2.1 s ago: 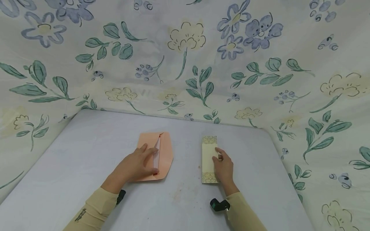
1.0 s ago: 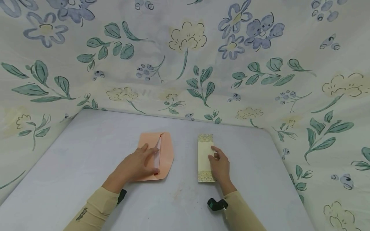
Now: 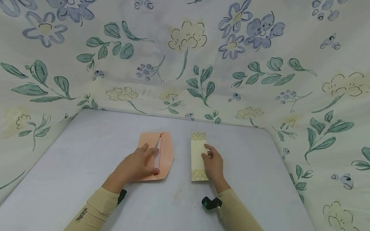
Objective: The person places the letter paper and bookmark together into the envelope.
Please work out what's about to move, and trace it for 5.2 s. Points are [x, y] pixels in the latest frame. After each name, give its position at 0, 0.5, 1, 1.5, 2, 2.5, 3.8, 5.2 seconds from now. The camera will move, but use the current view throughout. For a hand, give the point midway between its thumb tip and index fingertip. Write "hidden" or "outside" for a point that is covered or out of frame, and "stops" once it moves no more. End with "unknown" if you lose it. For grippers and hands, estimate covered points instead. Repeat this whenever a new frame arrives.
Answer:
cream bookmark with patterned ends: [199, 157] [197, 157] [194, 156] [192, 156] [189, 156] [186, 156] [179, 154] [172, 155]
right hand: [194, 148] [191, 148] [189, 148] [186, 148] [183, 148] [181, 147] [174, 145] [168, 147]

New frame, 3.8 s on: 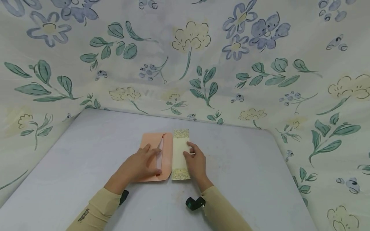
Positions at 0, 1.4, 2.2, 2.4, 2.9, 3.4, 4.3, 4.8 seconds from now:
cream bookmark with patterned ends: [181, 155] [175, 156] [171, 156] [170, 156] [168, 156] [169, 156] [166, 156] [165, 156]
right hand: [176, 146] [170, 148] [167, 148] [166, 149] [164, 149] [166, 150] [162, 151] [160, 151]

